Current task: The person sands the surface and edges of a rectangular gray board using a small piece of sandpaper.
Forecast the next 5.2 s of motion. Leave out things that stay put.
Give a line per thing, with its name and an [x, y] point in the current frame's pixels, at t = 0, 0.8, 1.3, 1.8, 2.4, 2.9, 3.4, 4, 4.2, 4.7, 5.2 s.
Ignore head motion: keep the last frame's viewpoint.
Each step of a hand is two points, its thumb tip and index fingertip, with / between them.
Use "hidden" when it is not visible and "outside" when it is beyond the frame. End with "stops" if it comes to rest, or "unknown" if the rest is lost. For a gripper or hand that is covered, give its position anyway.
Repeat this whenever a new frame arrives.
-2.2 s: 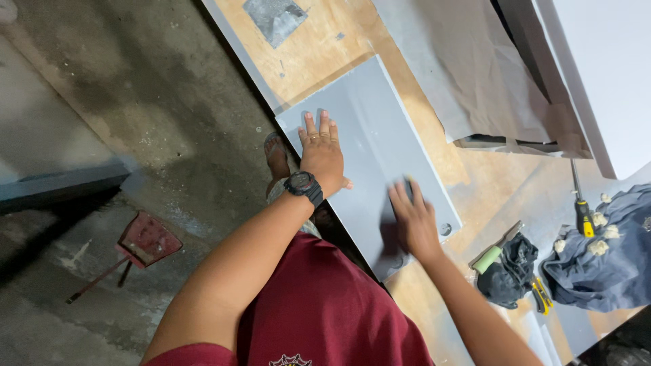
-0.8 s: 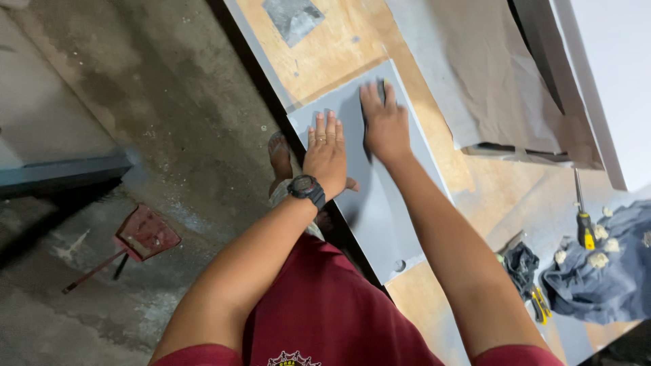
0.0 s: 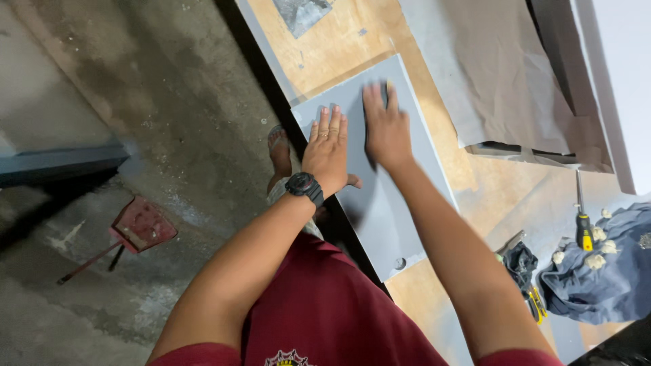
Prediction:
small folded gray sandpaper with yellow backing: [379, 100] [390, 126] [401, 103] [419, 226] [427, 217] [434, 190] [449, 215] [373, 121] [378, 200] [368, 136] [363, 78]
left hand: [362, 187]/[343, 117] [359, 184]/[342, 117] [356, 189]/[340, 120] [358, 189]/[341, 120] [357, 188]/[340, 119] [358, 187]/[341, 118] [360, 189]/[340, 119] [342, 171]/[321, 110] [333, 166]/[303, 103] stops
right hand: [374, 118]/[365, 86] [383, 145]/[375, 117] [397, 122]/[388, 89] [409, 246]/[409, 219] [421, 238]/[417, 209] [427, 208]/[424, 179] [434, 225]/[441, 203] [361, 140]/[358, 112] [366, 218]/[363, 195] [363, 154]/[354, 127] [355, 91]/[349, 66]

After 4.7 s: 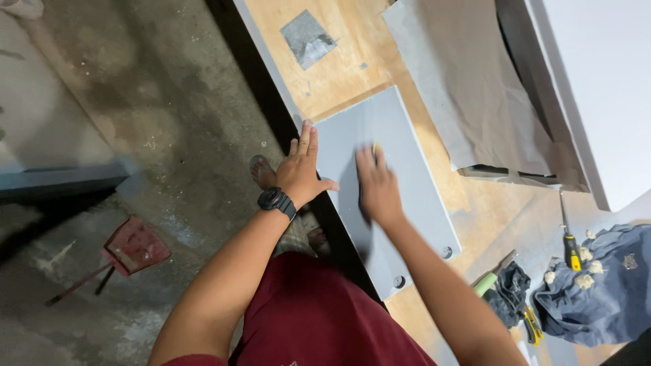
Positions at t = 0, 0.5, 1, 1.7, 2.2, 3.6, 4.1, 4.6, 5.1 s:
small folded gray sandpaper with yellow backing: [371, 159] [366, 107] [371, 122] [357, 146] [333, 160] [346, 131] [375, 204] [375, 244] [388, 249]
left hand: [337, 188]/[313, 129] [337, 188]/[314, 130] [336, 188]/[313, 130] [328, 187]/[315, 131] [313, 177]/[317, 127] [276, 99]/[281, 87] [288, 101]/[296, 89] [319, 121]/[336, 116] [318, 126]/[334, 122]
right hand: [367, 176]/[358, 151] [358, 119]/[353, 96] [370, 139]/[359, 112] [350, 168]/[342, 135] [325, 185]/[320, 153] [331, 141]/[340, 112] [359, 215]/[373, 186] [356, 252]/[374, 229] [373, 258]/[391, 237]

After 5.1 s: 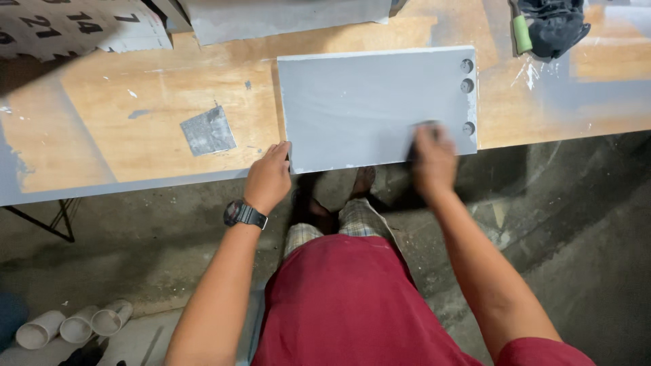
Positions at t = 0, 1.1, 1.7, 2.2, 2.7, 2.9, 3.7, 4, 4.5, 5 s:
small folded gray sandpaper with yellow backing: [428, 135] [415, 132] [348, 156] [338, 117] [403, 133] [321, 108] [312, 84] [399, 158] [353, 117] [354, 61]
left hand: [287, 162]/[289, 143] [302, 174]/[297, 148] [304, 170]/[297, 152] [310, 172]/[296, 151] [315, 177]/[297, 151] [316, 180]/[296, 152] [316, 183]/[296, 151] [316, 185]/[298, 151] stops
right hand: [429, 152]/[418, 128] [413, 127]/[420, 118] [352, 176]/[329, 162] [344, 139]/[319, 124] [412, 154]/[384, 143] [327, 129]/[301, 119] [321, 106]/[294, 87] [410, 176]/[383, 165] [362, 137]/[333, 120] [361, 82]/[339, 56]

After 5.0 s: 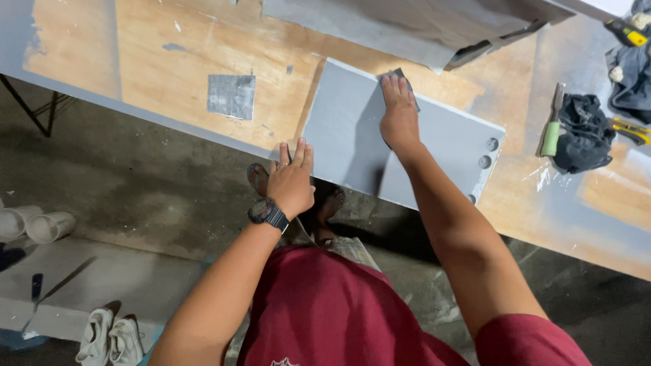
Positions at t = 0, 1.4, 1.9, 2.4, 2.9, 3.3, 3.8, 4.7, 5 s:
small folded gray sandpaper with yellow backing: [398, 88] [409, 174] [422, 144] [447, 121] [475, 122] [465, 167] [461, 187] [461, 201] [463, 195]
right hand: [395, 110]/[386, 77] [403, 208]/[397, 168] [418, 169]/[417, 135] [436, 147]/[441, 113] [466, 143]/[471, 113] [452, 186]/[461, 155] [449, 205]/[458, 175] [451, 213]/[459, 190] [448, 206]/[461, 186]

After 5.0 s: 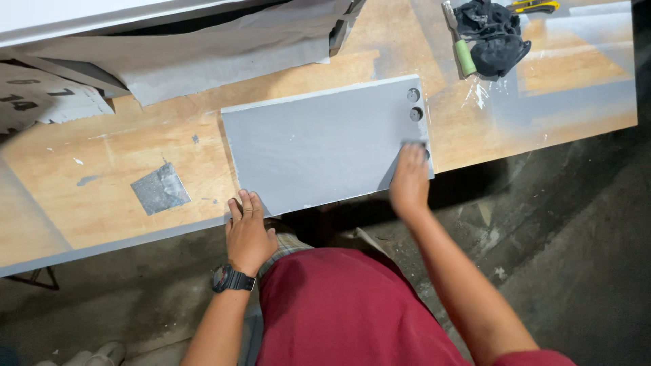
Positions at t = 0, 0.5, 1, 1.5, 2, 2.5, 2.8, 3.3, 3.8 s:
small folded gray sandpaper with yellow backing: [413, 155] [392, 170] [258, 197] [341, 194] [327, 192] [293, 195] [288, 198] [310, 191] [326, 191]
left hand: [272, 234]/[253, 197] [267, 232]/[251, 198] [224, 255]/[210, 240] [227, 251]/[215, 237] [222, 264]/[211, 253] [230, 265]/[219, 254] [228, 263]/[217, 251] [231, 262]/[221, 251] [225, 267]/[215, 255]
right hand: [406, 171]/[407, 148] [396, 193]/[381, 165] [265, 216]/[239, 213] [352, 210]/[326, 209] [343, 213]/[316, 209] [308, 212]/[280, 214] [299, 215]/[273, 217] [325, 213]/[296, 207] [341, 211]/[315, 207]

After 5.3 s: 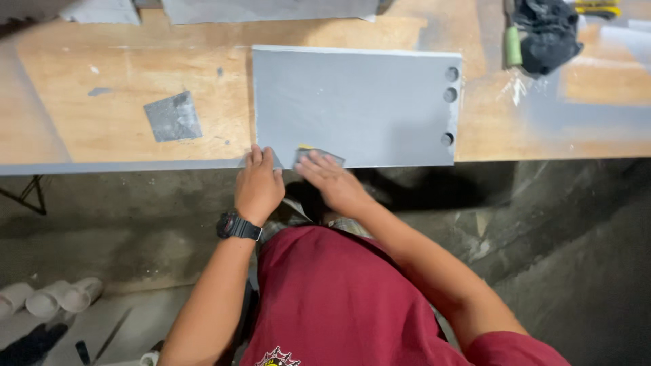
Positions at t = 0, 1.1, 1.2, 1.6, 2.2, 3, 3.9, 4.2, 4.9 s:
small folded gray sandpaper with yellow backing: [318, 159] [428, 170] [405, 175] [347, 191] [324, 206] [382, 198] [436, 166] [398, 179] [448, 165]
left hand: [279, 167]/[267, 148] [285, 170]/[274, 143] [292, 164]/[292, 142] [333, 190]/[334, 179] [302, 201]/[298, 214] [364, 210]/[372, 207] [310, 170]/[307, 116] [311, 169]/[307, 114] [305, 169]/[304, 116]
right hand: [324, 183]/[298, 168] [444, 174]/[452, 156] [421, 178]/[428, 162] [364, 196]/[365, 181] [341, 212]/[347, 213] [390, 198]/[391, 177] [419, 181]/[420, 159] [380, 190]/[384, 166] [434, 170]/[438, 158]

